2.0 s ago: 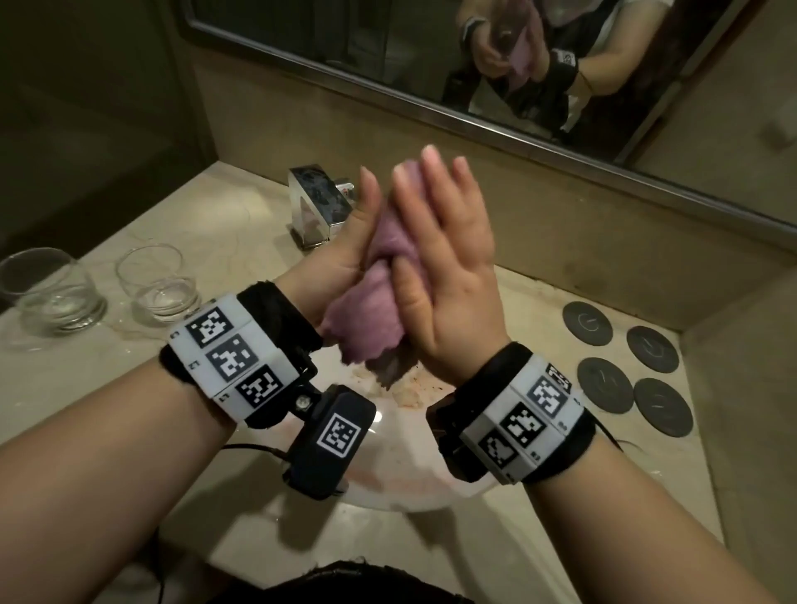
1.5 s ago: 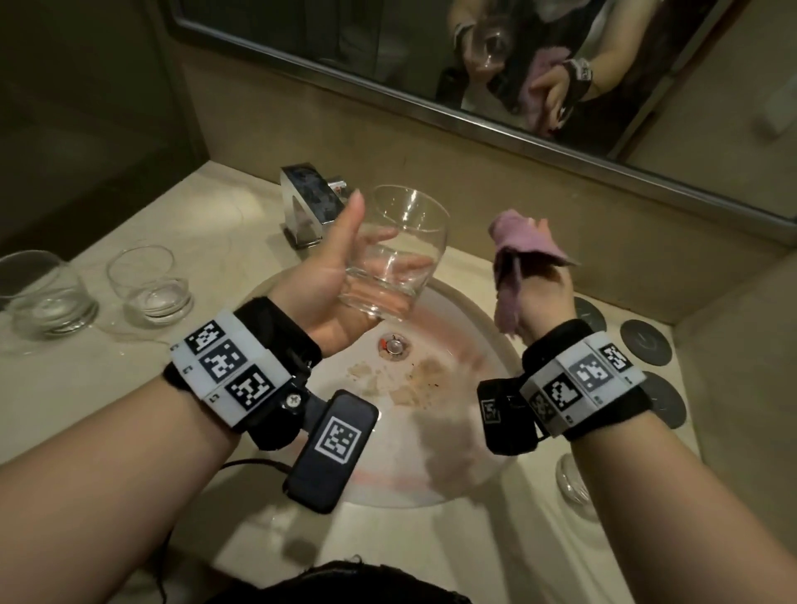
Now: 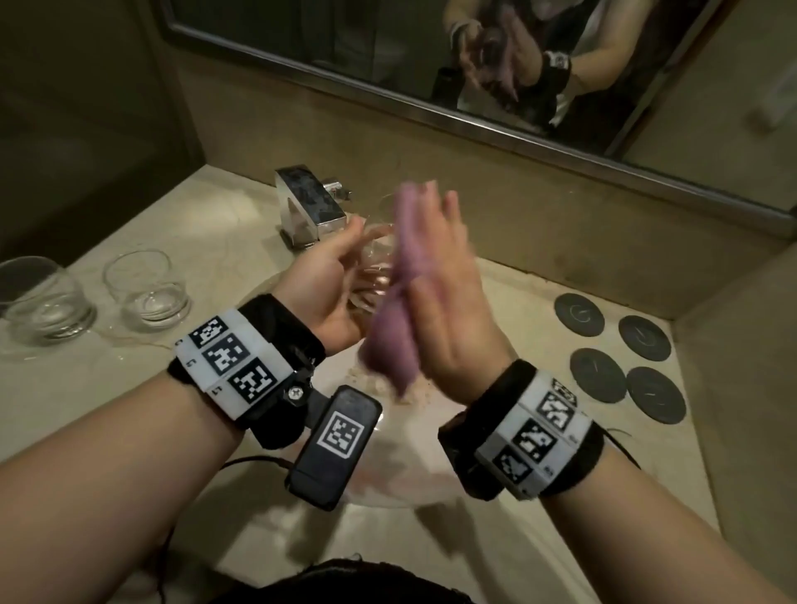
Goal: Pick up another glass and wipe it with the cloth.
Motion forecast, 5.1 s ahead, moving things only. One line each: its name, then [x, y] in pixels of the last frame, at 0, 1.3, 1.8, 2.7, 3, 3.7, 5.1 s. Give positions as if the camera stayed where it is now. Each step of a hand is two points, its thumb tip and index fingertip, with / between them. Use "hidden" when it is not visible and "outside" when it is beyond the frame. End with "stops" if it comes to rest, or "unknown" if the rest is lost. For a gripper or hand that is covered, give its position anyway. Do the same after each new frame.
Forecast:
purple cloth: [398, 299] [378, 282] [472, 235] [395, 289] [476, 255] [420, 244] [400, 293]
clear drinking glass: [376, 262] [405, 199] [405, 254] [389, 252] [397, 254] [361, 264] [397, 275]
left hand: [363, 207]/[415, 224] [390, 206]/[446, 235] [422, 244]/[428, 231] [409, 212]/[453, 233] [389, 219]/[431, 237] [343, 207]/[388, 256] [393, 217]/[415, 272]
right hand: [408, 254]/[404, 193] [363, 312]/[353, 245] [433, 192]/[421, 187] [398, 295]/[388, 227] [439, 238]/[429, 225] [419, 265]/[412, 217] [391, 328]/[366, 259]

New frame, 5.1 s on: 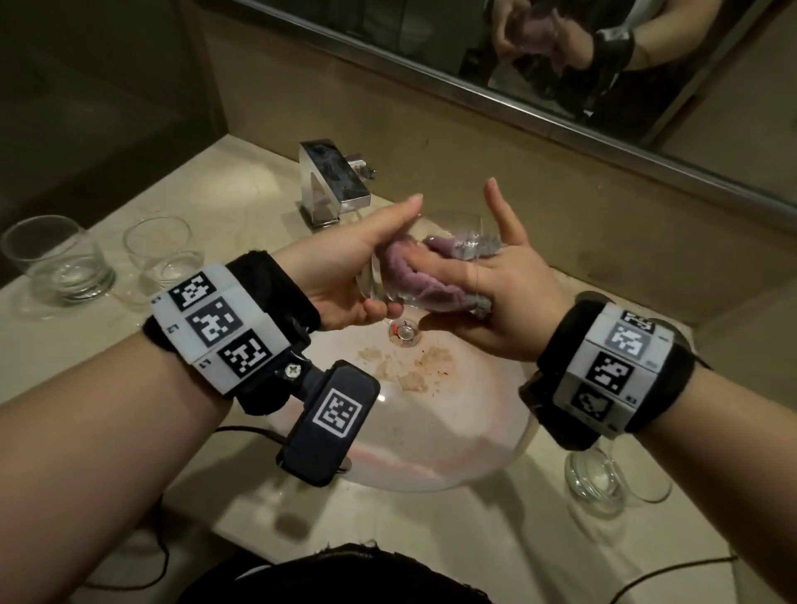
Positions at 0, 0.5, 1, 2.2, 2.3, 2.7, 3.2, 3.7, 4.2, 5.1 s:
purple cloth: [430, 276] [439, 283] [449, 304] [508, 328] [514, 335] [550, 328] [543, 336] [549, 319] [520, 335] [497, 329]
clear drinking glass: [426, 258] [437, 271] [436, 287] [484, 302] [484, 307] [527, 318] [509, 307] [530, 307] [506, 313] [488, 311]
left hand: [428, 196]/[443, 256] [425, 210]/[422, 268] [397, 216]/[441, 276] [447, 247]/[485, 314] [459, 252]/[483, 315] [519, 285]/[496, 261] [490, 254]/[493, 295] [522, 267]/[493, 265] [494, 243]/[515, 301] [474, 249]/[499, 297]
right hand: [417, 312]/[397, 239] [394, 302]/[400, 280] [410, 325]/[426, 305] [465, 350]/[485, 321] [473, 357]/[490, 329] [512, 348]/[503, 319] [496, 362]/[521, 326] [513, 346]/[514, 296] [485, 366]/[490, 305] [462, 357]/[451, 305]

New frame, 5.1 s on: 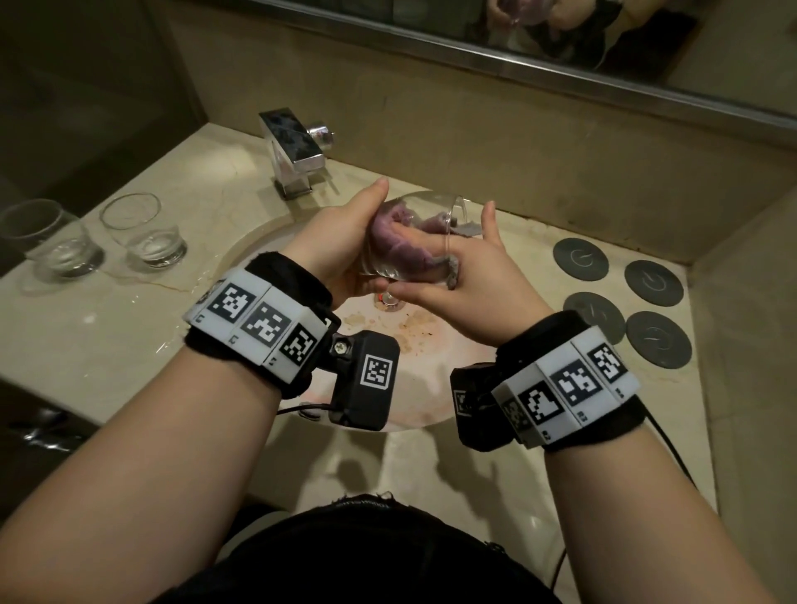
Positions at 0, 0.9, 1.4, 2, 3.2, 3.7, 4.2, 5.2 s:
purple cloth: [408, 247] [441, 227] [442, 230] [453, 214] [427, 207] [443, 191] [462, 191] [467, 189]
clear drinking glass: [413, 238] [430, 212] [441, 218] [444, 203] [428, 198] [437, 188] [459, 188] [452, 191]
left hand: [389, 175]/[423, 224] [391, 130]/[435, 206] [413, 130]/[432, 196] [404, 125]/[454, 214] [396, 150]/[408, 206] [404, 137]/[406, 186] [431, 111]/[434, 171] [455, 169]/[423, 143]
right hand: [373, 274]/[363, 227] [416, 254]/[413, 210] [394, 253]/[411, 221] [408, 244]/[424, 213] [410, 265]/[393, 209] [414, 244]/[410, 187] [418, 214]/[427, 179] [444, 193]/[429, 177]

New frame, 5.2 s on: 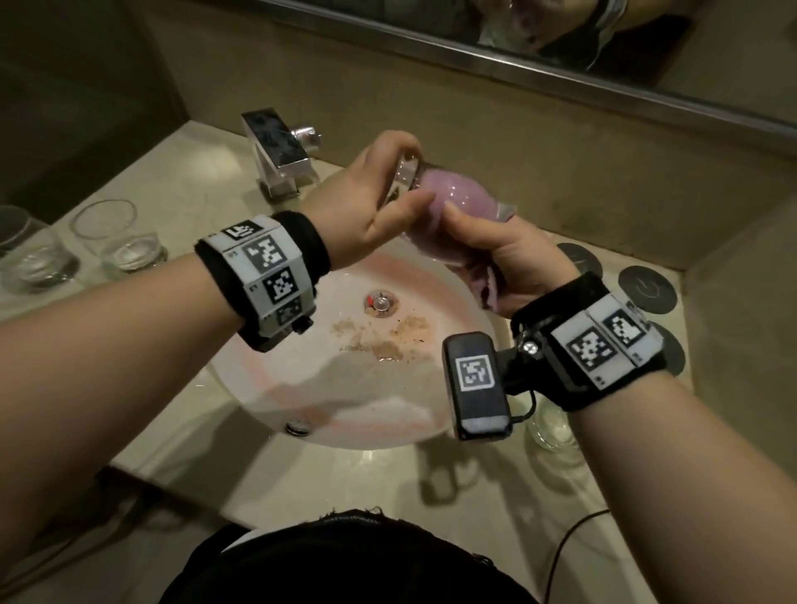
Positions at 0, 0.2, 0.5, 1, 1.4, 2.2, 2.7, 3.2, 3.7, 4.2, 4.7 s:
purple cloth: [458, 205] [443, 211] [445, 205] [476, 208] [446, 154] [458, 215] [469, 175] [384, 154] [497, 197] [421, 147] [500, 196]
clear drinking glass: [442, 205] [428, 201] [438, 205] [400, 210] [410, 221] [414, 228] [398, 214] [385, 250] [393, 212] [399, 231] [398, 212]
left hand: [445, 186]/[412, 153] [383, 113]/[417, 181] [405, 145]/[412, 180] [359, 155]/[393, 213] [377, 175]/[399, 230] [385, 185]/[404, 235] [398, 176]/[404, 197] [402, 181]/[424, 203] [367, 151]/[387, 190] [401, 141]/[455, 182] [368, 150]/[416, 186]
right hand: [433, 212]/[418, 191] [404, 245]/[412, 206] [405, 232]/[409, 200] [511, 152]/[459, 176] [469, 144]/[455, 126] [473, 205]/[444, 202] [495, 155]/[446, 150] [403, 169]/[422, 103] [515, 185]/[475, 162] [442, 148]/[449, 113] [520, 178]/[482, 176]

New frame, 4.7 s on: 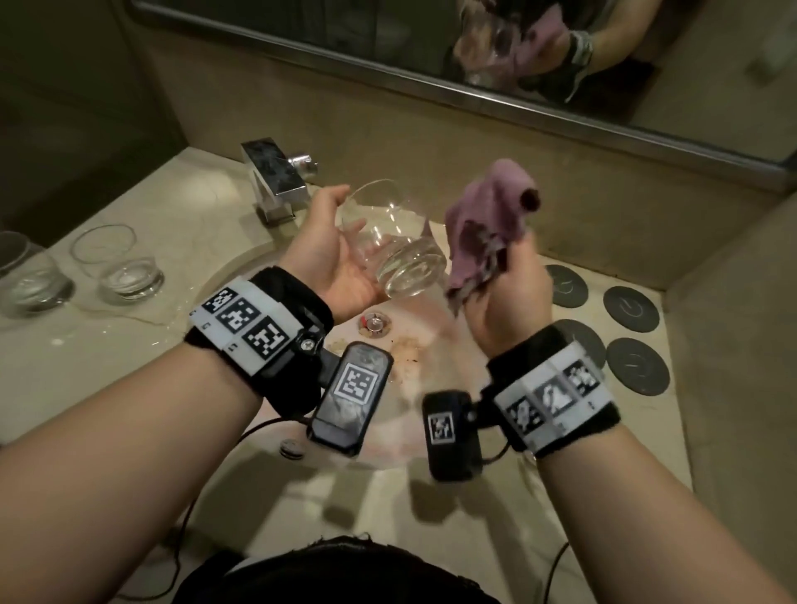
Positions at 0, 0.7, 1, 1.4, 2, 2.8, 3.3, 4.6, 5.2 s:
purple cloth: [488, 224] [418, 194] [445, 222] [422, 195] [435, 246] [425, 269] [377, 203] [371, 301] [513, 372]
clear drinking glass: [392, 239] [386, 254] [379, 250] [385, 268] [399, 254] [383, 219] [348, 283] [506, 357] [688, 477]
left hand: [364, 182]/[409, 215] [360, 191]/[412, 240] [343, 191]/[396, 234] [413, 201]/[444, 244] [396, 203]/[399, 225] [409, 242]/[369, 171] [341, 289]/[375, 223] [380, 295]/[365, 283] [517, 366]/[510, 357]
right hand: [507, 209]/[471, 205] [428, 199]/[402, 196] [465, 215]/[434, 206] [407, 231]/[439, 181] [458, 248]/[424, 246] [450, 243]/[408, 228] [391, 225]/[384, 214] [453, 370]/[575, 325] [638, 483]/[729, 454]

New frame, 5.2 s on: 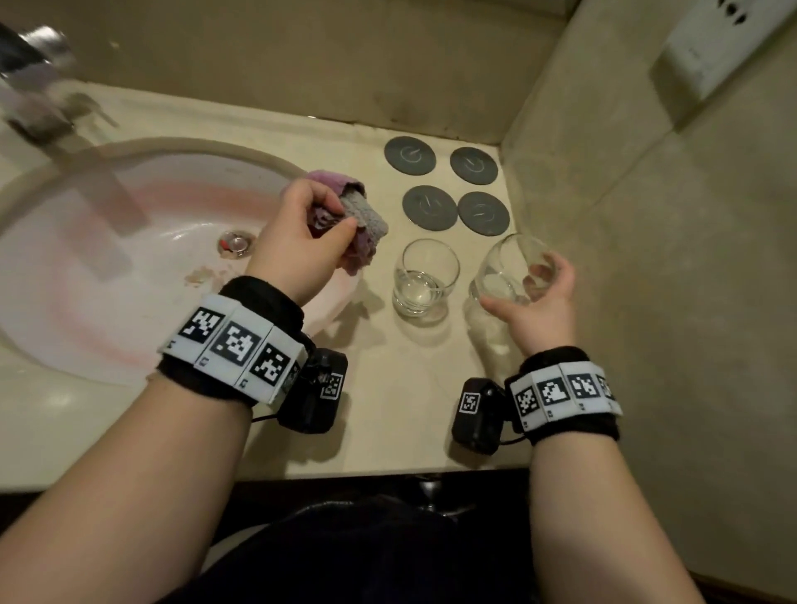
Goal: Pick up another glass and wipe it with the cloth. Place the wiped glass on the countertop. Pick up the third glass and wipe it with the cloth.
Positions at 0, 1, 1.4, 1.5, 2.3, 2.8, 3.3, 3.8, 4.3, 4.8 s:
purple cloth: [347, 218] [337, 202] [289, 205] [241, 195] outside outside outside [287, 187] [107, 120] [85, 76]
clear drinking glass: [513, 274] [489, 271] [489, 271] [489, 271] [489, 271] [489, 271] [489, 271] [489, 271] [489, 271] hidden
clear drinking glass: hidden hidden hidden hidden hidden outside outside [30, 115] [63, 102] [23, 56]
left hand: [350, 211]/[340, 202] [337, 197]/[326, 187] [306, 209]/[259, 161] [259, 210]/[204, 147] outside outside outside [30, 128]/[37, 121] [79, 120]/[102, 115] [50, 65]/[58, 60]
right hand: [483, 296]/[544, 252] [499, 305]/[545, 259] [438, 174]/[436, 157] [329, 168]/[341, 150] outside outside outside [295, 174]/[271, 158] [34, 41]/[64, 7] [13, 38]/outside

